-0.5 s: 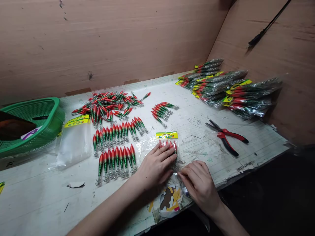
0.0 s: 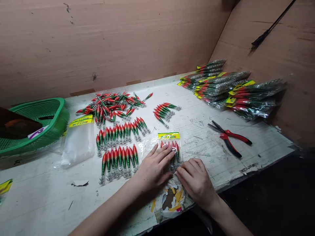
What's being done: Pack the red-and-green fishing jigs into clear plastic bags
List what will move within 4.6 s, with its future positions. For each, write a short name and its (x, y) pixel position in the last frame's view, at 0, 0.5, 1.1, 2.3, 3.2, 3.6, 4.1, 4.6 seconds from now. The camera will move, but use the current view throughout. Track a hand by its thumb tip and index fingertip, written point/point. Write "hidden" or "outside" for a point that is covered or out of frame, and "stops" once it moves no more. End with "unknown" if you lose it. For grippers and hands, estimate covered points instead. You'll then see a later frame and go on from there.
clear bag of red-and-green jigs with yellow header: (170, 153) (169, 152) (171, 151) (176, 149) (175, 154) (176, 159) (175, 163) (173, 166)
left hand: (170, 173)/(176, 154) (164, 171)/(175, 153) (164, 168)/(174, 150) (165, 165)/(175, 153) (162, 177)/(166, 173) (169, 181)/(170, 186) (164, 189)/(168, 193) (162, 184)/(164, 189)
right hand: (179, 171)/(177, 174) (172, 169)/(173, 172) (171, 167)/(171, 168) (174, 163)/(173, 167) (188, 188)/(178, 183) (199, 188)/(191, 188) (199, 198)/(189, 193) (193, 183)/(190, 187)

